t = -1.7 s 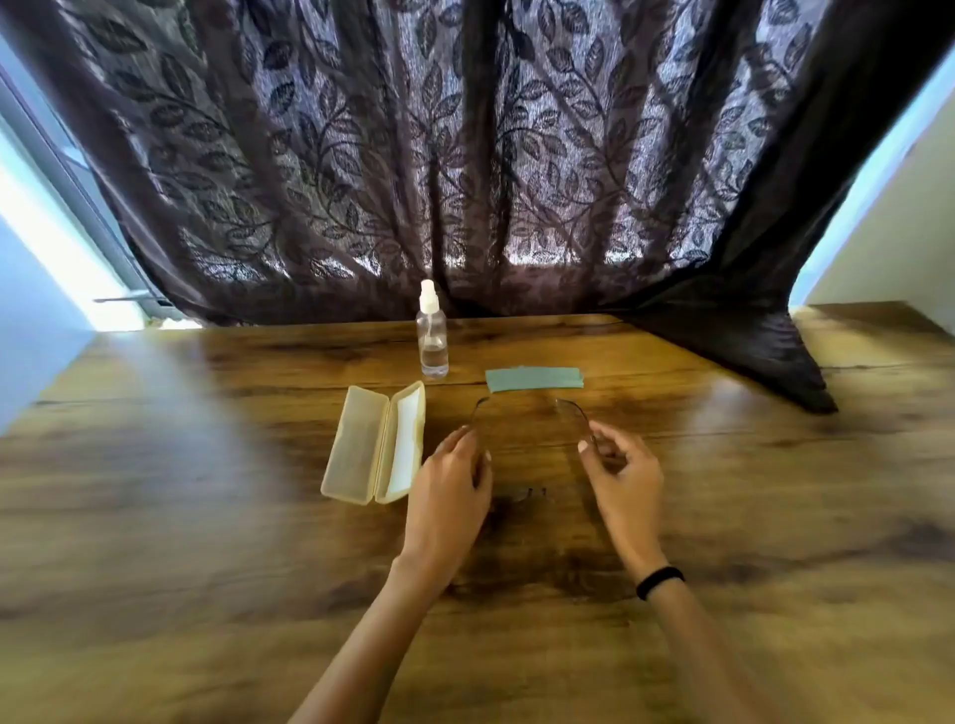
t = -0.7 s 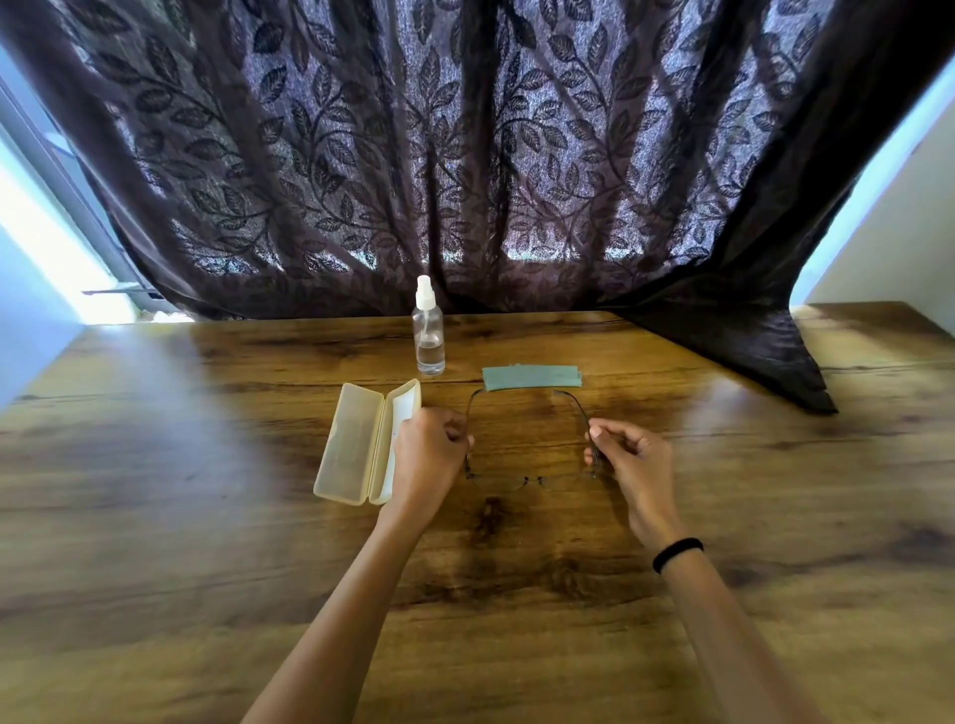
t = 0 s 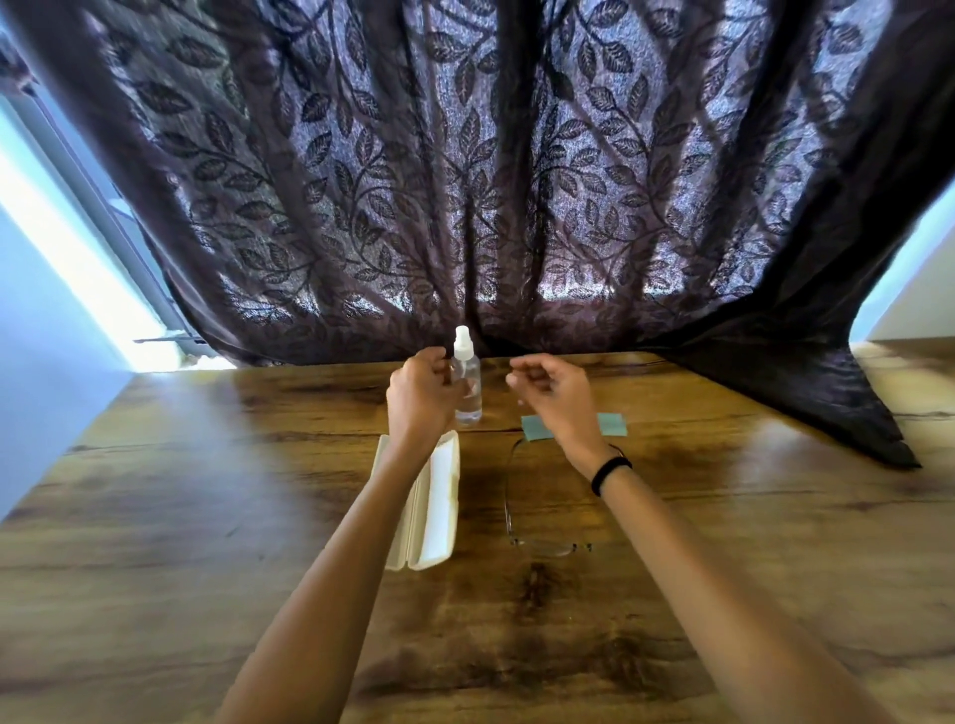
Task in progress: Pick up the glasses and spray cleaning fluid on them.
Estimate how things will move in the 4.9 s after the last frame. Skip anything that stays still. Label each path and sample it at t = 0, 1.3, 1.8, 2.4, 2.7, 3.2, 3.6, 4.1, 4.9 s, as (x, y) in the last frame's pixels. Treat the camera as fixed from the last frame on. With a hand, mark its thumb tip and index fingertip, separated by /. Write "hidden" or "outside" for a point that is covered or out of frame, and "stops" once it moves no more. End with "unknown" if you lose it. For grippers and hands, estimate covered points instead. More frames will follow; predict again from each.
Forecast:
thin-framed eyeglasses: (564, 540) (564, 540) (564, 540) (564, 540) (581, 544) (580, 469) (581, 386) (585, 345) (598, 336)
clear spray bottle with white nozzle: (466, 381) (696, 449) (733, 515) (739, 525) stops
left hand: (475, 376)/(443, 349) (695, 461)/(670, 435) (722, 519)/(699, 481) (521, 479)/(538, 465) (508, 493)/(517, 493) (484, 449)/(507, 423) (508, 393)/(522, 361) (494, 346)/(508, 329) (508, 346)/(531, 352)
right hand: (509, 377)/(511, 366) (692, 447)/(701, 410) (720, 512)/(730, 474) (635, 517)/(621, 478) (628, 503)/(621, 491) (641, 420)/(626, 438) (652, 354)/(634, 343) (651, 324)/(637, 312) (680, 324)/(665, 308)

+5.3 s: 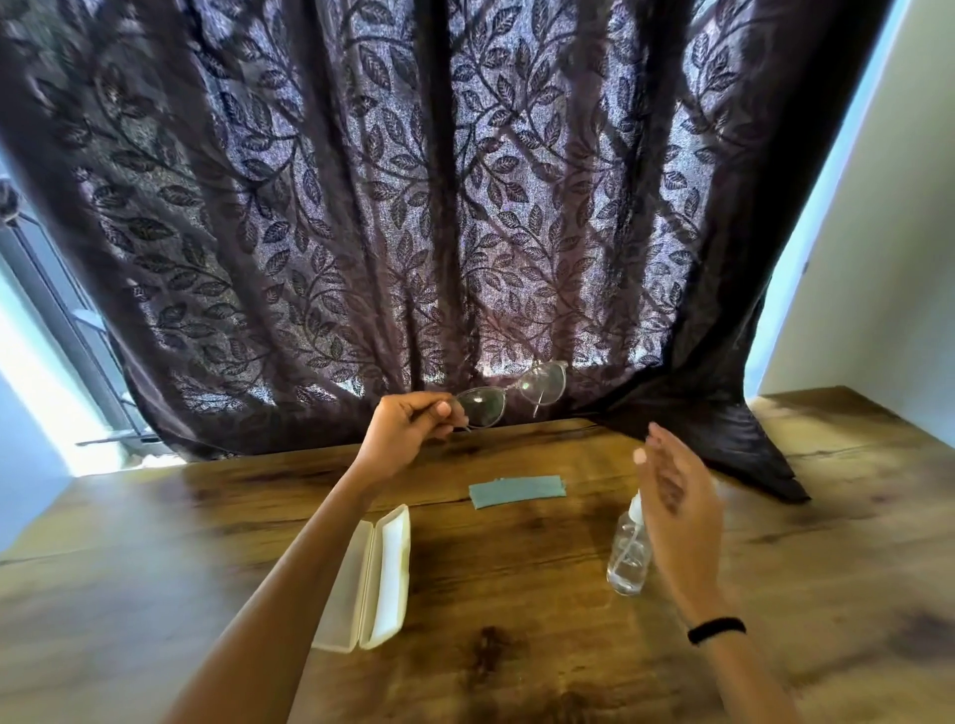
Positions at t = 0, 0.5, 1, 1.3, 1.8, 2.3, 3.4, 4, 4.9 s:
thin-framed eyeglasses: (509, 393) (499, 386) (499, 382) (492, 384) (490, 388) (485, 393) (487, 406) (463, 422) (470, 435)
clear spray bottle with white nozzle: (631, 546) (615, 508) (528, 444) (517, 441) (591, 419) (633, 488) (631, 529) stops
left hand: (447, 406)/(462, 412) (437, 403)/(456, 408) (430, 399)/(453, 399) (426, 398)/(449, 400) (426, 403)/(446, 404) (421, 407)/(441, 408) (421, 418)/(440, 422) (415, 428)/(431, 418) (468, 408)/(471, 402)
right hand: (635, 456)/(648, 424) (581, 504)/(623, 447) (498, 431)/(520, 373) (493, 422)/(499, 377) (567, 396)/(579, 357) (608, 456)/(657, 410) (549, 409)/(550, 386) (542, 390)/(535, 381) (520, 406)/(508, 389)

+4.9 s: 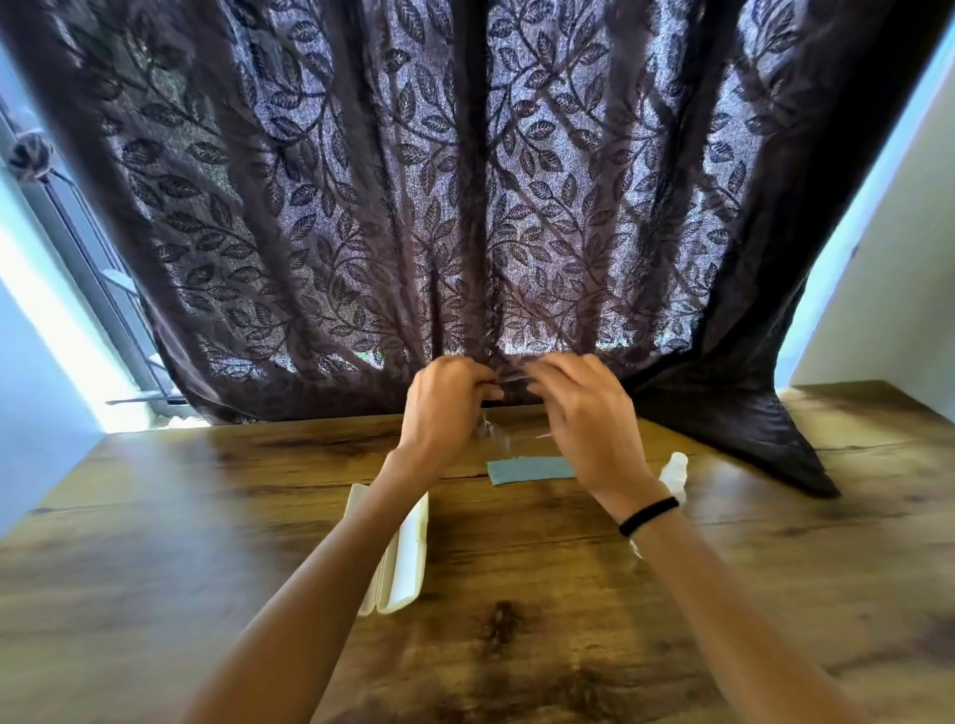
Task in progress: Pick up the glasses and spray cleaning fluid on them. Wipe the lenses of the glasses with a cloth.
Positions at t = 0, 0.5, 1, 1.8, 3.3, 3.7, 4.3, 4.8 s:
thin-framed eyeglasses: (500, 409) (501, 400) (508, 394) (506, 391) (502, 404) (481, 404) (470, 402) (478, 403)
clear spray bottle with white nozzle: (661, 502) (657, 510) (574, 463) (596, 424) hidden (677, 522) stops
teal cleaning cloth: (533, 470) (533, 470) (533, 470) (533, 470) (533, 470) (522, 463) (532, 459) (516, 484)
left hand: (493, 384)/(496, 378) (452, 394)/(450, 386) (452, 402)/(457, 388) (451, 402)/(454, 386) (448, 412)/(448, 395) (427, 419)/(426, 406) (421, 423)/(418, 402) (432, 423)/(428, 403)
right hand: (547, 384)/(535, 365) (640, 477)/(660, 430) (548, 456)/(554, 404) (574, 404)/(579, 369) (642, 440)/(667, 405) (539, 467)/(537, 454) (491, 472)/(486, 472) (501, 551)/(478, 528)

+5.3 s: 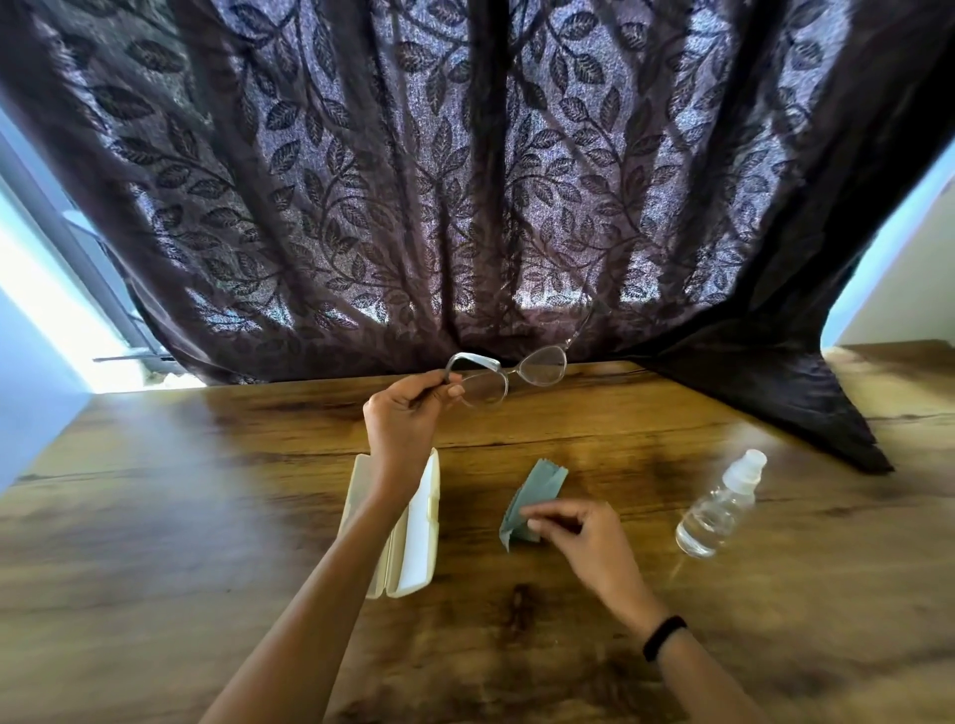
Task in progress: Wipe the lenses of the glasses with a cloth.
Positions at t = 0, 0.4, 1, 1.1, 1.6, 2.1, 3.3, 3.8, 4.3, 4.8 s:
thin-framed eyeglasses: (512, 370) (509, 373) (513, 375) (513, 376) (519, 373) (542, 371) (534, 358) (534, 357) (530, 375) (517, 372)
teal cleaning cloth: (533, 500) (541, 481) (542, 483) (542, 482) (569, 465) (522, 376) (490, 381) (503, 384) (484, 390) (602, 370)
left hand: (454, 387)/(449, 362) (452, 388)/(448, 365) (456, 389)/(450, 364) (457, 389)/(450, 362) (461, 387)/(461, 366) (472, 380)/(476, 362) (461, 362)/(470, 344) (460, 363)/(469, 353) (448, 362)/(457, 345) (443, 365)/(446, 354)
right hand: (529, 521)/(519, 506) (558, 463)/(551, 453) (531, 478)/(554, 458) (530, 478)/(554, 468) (568, 463)/(575, 455) (526, 384)/(521, 352) (486, 401)/(490, 343) (518, 405)/(519, 347) (503, 405)/(503, 333) (627, 377)/(633, 336)

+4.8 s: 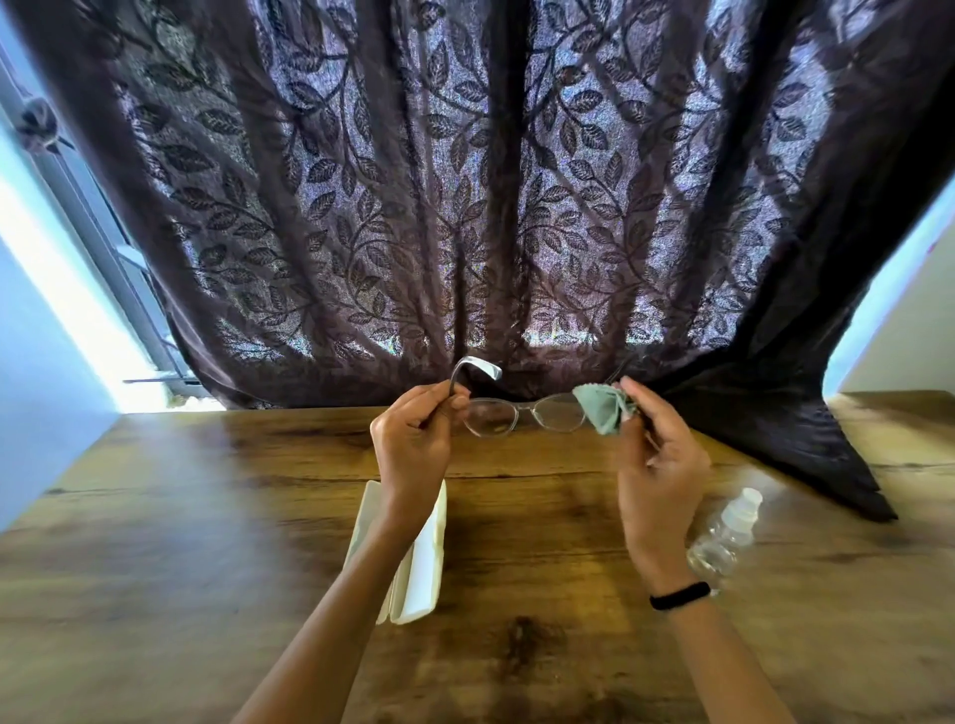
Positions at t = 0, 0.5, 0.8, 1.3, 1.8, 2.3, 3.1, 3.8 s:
thin-framed eyeglasses: (524, 406) (527, 399) (525, 403) (528, 403) (523, 410) (526, 412) (519, 419) (492, 419)
teal cleaning cloth: (603, 406) (567, 414) (551, 423) (565, 421) (570, 444) (556, 443) (546, 474) (568, 532)
left hand: (455, 397)/(457, 386) (459, 387)/(465, 368) (455, 387)/(461, 368) (455, 387)/(463, 374) (451, 393)/(460, 384) (457, 395)/(461, 382) (446, 398)/(450, 383) (422, 406)/(426, 390)
right hand: (627, 414)/(633, 375) (554, 432)/(562, 391) (554, 438)/(545, 383) (556, 434)/(575, 373) (558, 451)/(568, 384) (547, 450)/(568, 379) (557, 480)/(557, 413) (570, 512)/(571, 503)

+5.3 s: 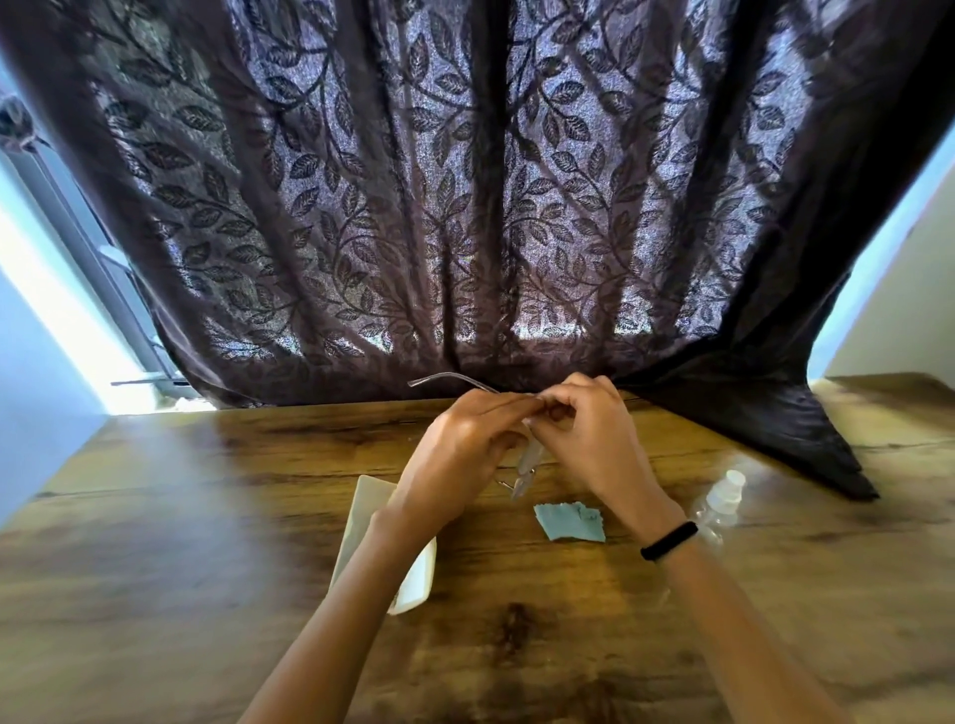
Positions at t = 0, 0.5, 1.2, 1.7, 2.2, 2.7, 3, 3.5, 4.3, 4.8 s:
thin-framed eyeglasses: (525, 452) (518, 441) (496, 358) (518, 355) (550, 384) (540, 369) (546, 362) (544, 364) (559, 350) (536, 377)
teal cleaning cloth: (570, 521) (570, 521) (556, 516) (592, 473) (543, 379) (541, 392) (513, 396) (539, 393) (533, 417) (630, 354)
left hand: (511, 432)/(539, 394) (472, 403)/(499, 377) (436, 369)/(442, 359) (454, 389)/(470, 393) (488, 421)/(503, 418) (472, 407)/(498, 404) (479, 404)/(492, 385) (482, 403)/(504, 397) (475, 382)/(491, 376) (454, 402)/(471, 390)
right hand: (523, 412)/(530, 398) (578, 384)/(572, 383) (548, 517)/(537, 504) (615, 453)/(600, 456) (551, 388)/(551, 358) (559, 408)/(550, 368) (514, 420)/(492, 380) (569, 399)/(550, 363) (557, 403)/(538, 376) (655, 343)/(654, 312)

